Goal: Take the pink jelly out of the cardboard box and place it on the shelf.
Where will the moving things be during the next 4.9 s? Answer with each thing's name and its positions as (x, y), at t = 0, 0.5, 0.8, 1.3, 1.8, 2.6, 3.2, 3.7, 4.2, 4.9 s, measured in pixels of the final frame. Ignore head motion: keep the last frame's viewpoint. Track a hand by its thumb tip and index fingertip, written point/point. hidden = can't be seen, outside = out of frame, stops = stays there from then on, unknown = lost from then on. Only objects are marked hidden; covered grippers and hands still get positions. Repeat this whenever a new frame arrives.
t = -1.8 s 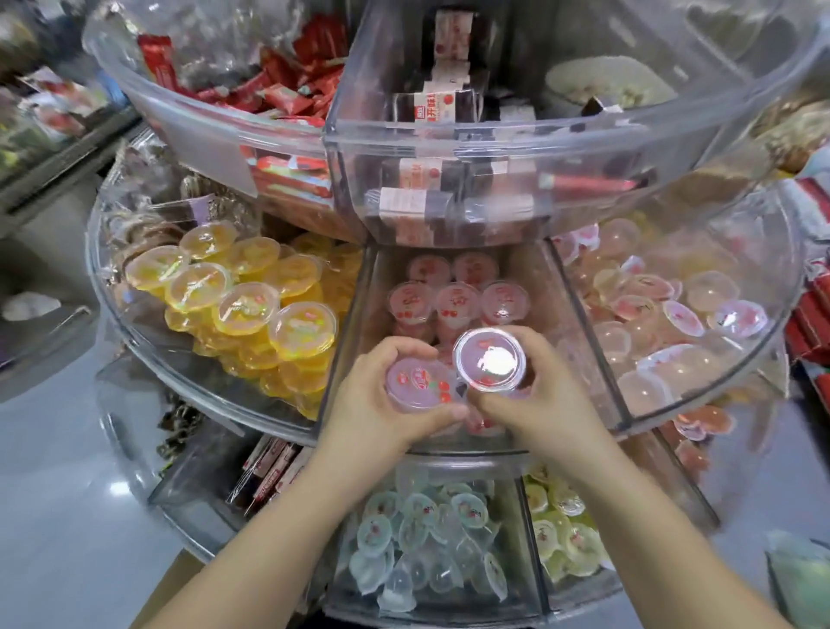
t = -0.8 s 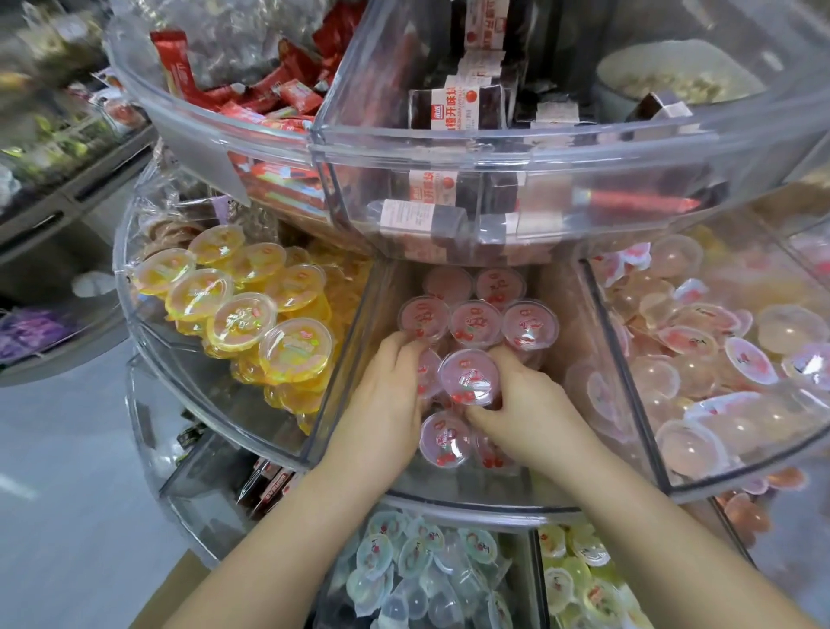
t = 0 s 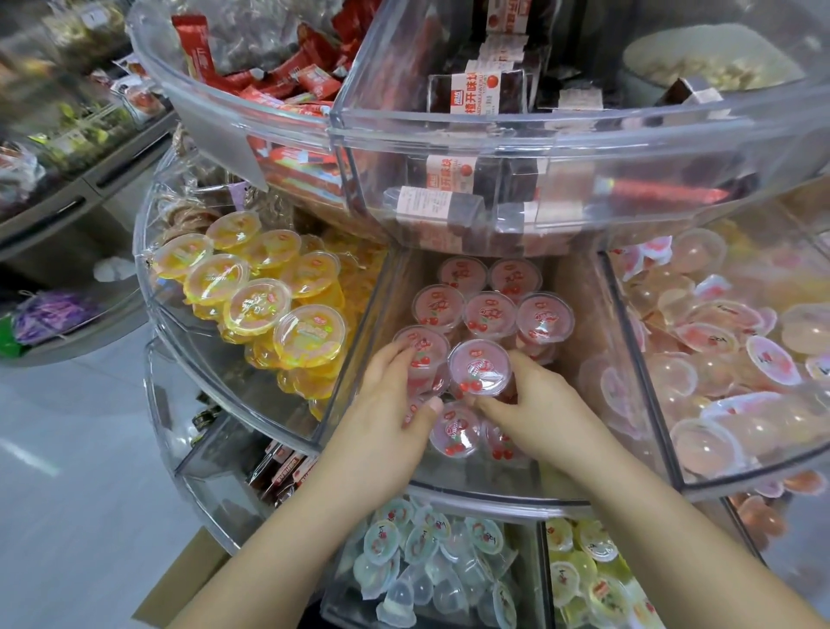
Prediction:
pink jelly cup: (420, 351) (408, 374) (417, 356) (425, 348) stops
pink jelly cup: hidden hidden hidden hidden hidden hidden hidden hidden (286, 602) (11, 612)
pink jelly cup: hidden hidden hidden hidden hidden hidden hidden hidden (300, 573) (76, 562)
left hand: (438, 392)/(418, 332) (434, 407)/(374, 356) (432, 383)/(426, 374) (433, 361)/(434, 349) (434, 365)/(442, 355) (358, 439)/(379, 393) outside (253, 609)/(250, 610) (287, 594)/(275, 609) (32, 607)/outside
right hand: (464, 388)/(479, 356) (469, 386)/(483, 354) (466, 384)/(479, 347) (464, 375)/(476, 347) (464, 373)/(475, 343) (478, 399)/(514, 387) outside (279, 575)/(283, 559) (301, 573)/(294, 560) (75, 598)/(58, 547)

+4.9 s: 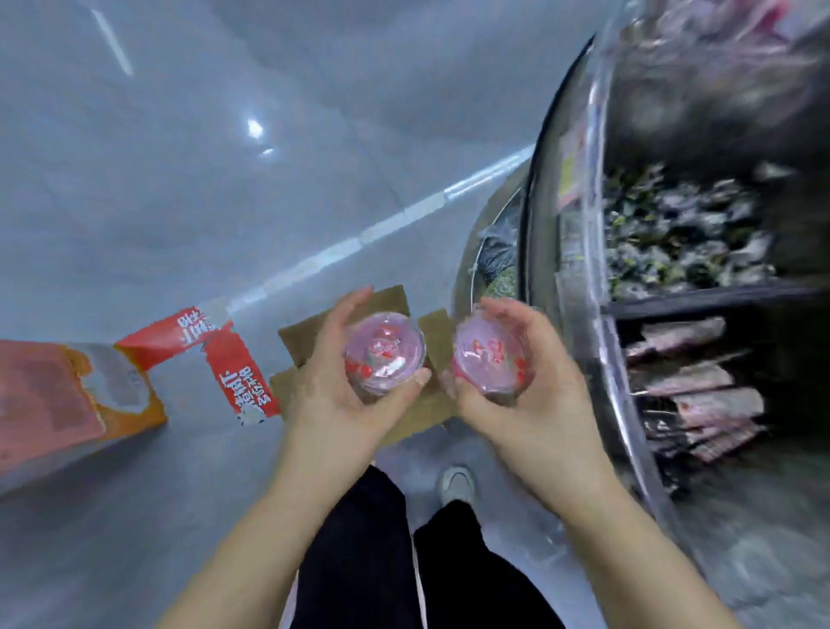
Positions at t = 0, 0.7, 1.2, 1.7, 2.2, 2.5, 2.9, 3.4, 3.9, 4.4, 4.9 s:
pink jelly cup: (384, 351) hidden outside outside outside outside outside outside stops
pink jelly cup: (492, 353) hidden outside outside outside stops

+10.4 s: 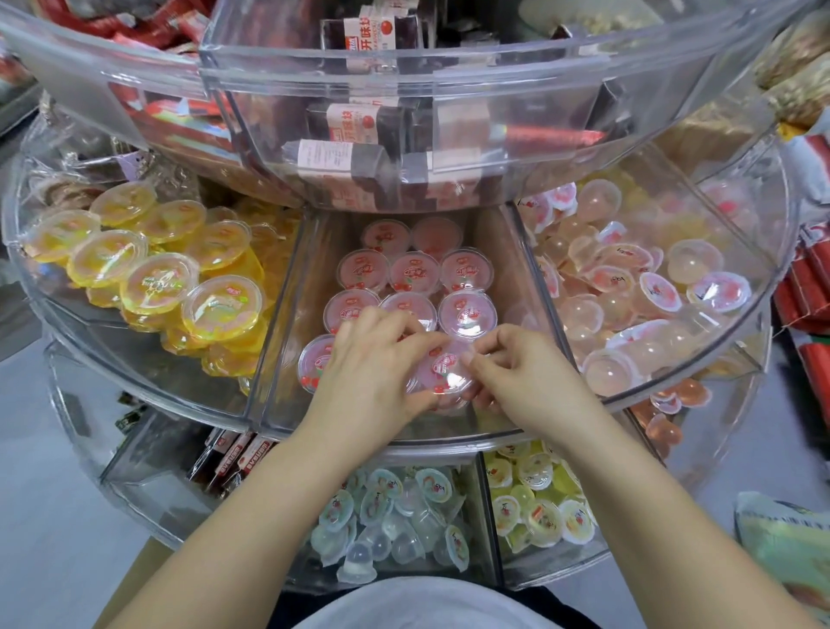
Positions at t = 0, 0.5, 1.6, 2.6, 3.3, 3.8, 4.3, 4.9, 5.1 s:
pink jelly cup: hidden hidden hidden (207, 595) outside (406, 471) (407, 368) (403, 344) (401, 342)
pink jelly cup: hidden hidden hidden (243, 569) outside (524, 446) (508, 363) stops
left hand: (446, 402)/(447, 340) (441, 392)/(435, 343) outside (222, 588)/(209, 595) outside (480, 527)/(447, 431) (465, 404)/(419, 340) (449, 384)/(419, 320) (446, 381)/(417, 319)
right hand: (459, 350)/(465, 360) (457, 349)/(477, 360) outside (235, 581)/(240, 565) outside (483, 497)/(464, 395) (493, 393)/(473, 326) (506, 387)/(484, 343) (496, 396)/(487, 352)

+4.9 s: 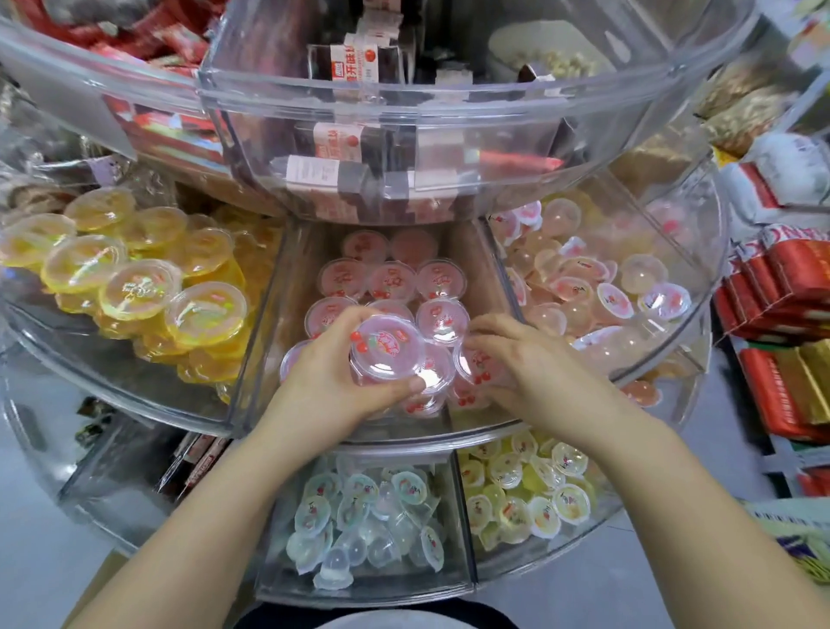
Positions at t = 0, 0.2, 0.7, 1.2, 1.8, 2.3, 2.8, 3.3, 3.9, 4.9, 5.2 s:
pink jelly cup: (386, 348) (384, 346) (373, 340) (349, 311) (324, 285) stops
pink jelly cup: hidden hidden hidden hidden hidden hidden hidden hidden hidden (218, 589) (171, 616)
left hand: (429, 384)/(400, 325) (426, 382)/(398, 324) (417, 372)/(389, 321) (395, 345)/(359, 284) (357, 366)/(303, 281) (357, 361)/(304, 282) (347, 362)/(297, 290) (96, 582)/(101, 558) outside (190, 616)/(193, 620) outside
right hand: (480, 388)/(459, 347) (470, 397)/(462, 356) (477, 392)/(465, 350) (355, 353)/(334, 293) (316, 324)/(320, 277) (317, 319)/(322, 271) (321, 329)/(332, 252) (54, 591)/(28, 583) outside/(167, 624) (211, 600)/(215, 580) (158, 613)/(167, 615)

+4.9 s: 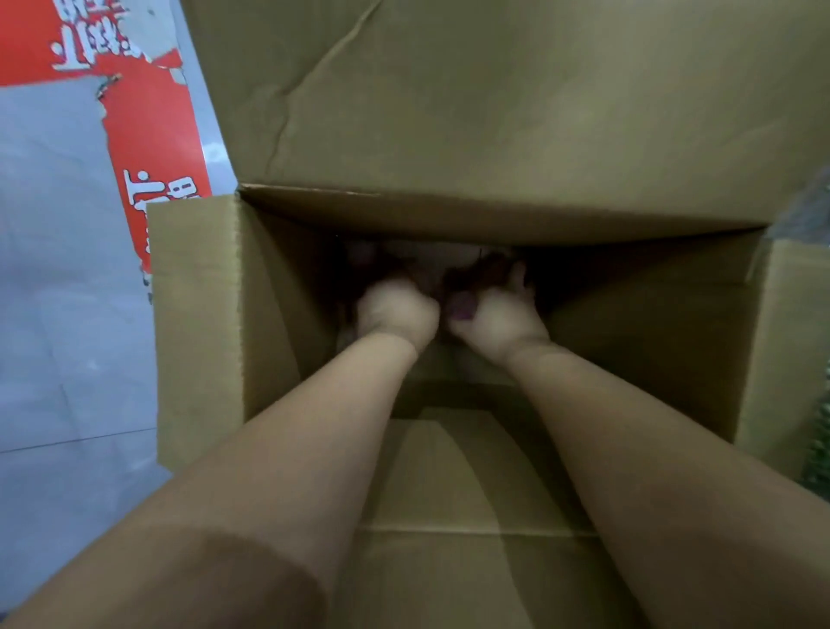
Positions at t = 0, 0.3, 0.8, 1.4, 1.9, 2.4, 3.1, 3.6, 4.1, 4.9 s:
pink jelly cup: (463, 305) (508, 362) hidden hidden hidden hidden hidden hidden hidden hidden
left hand: (416, 287)/(405, 288) (444, 348)/(420, 275) unknown
right hand: (448, 309)/(468, 282) (518, 327)/(490, 329) unknown

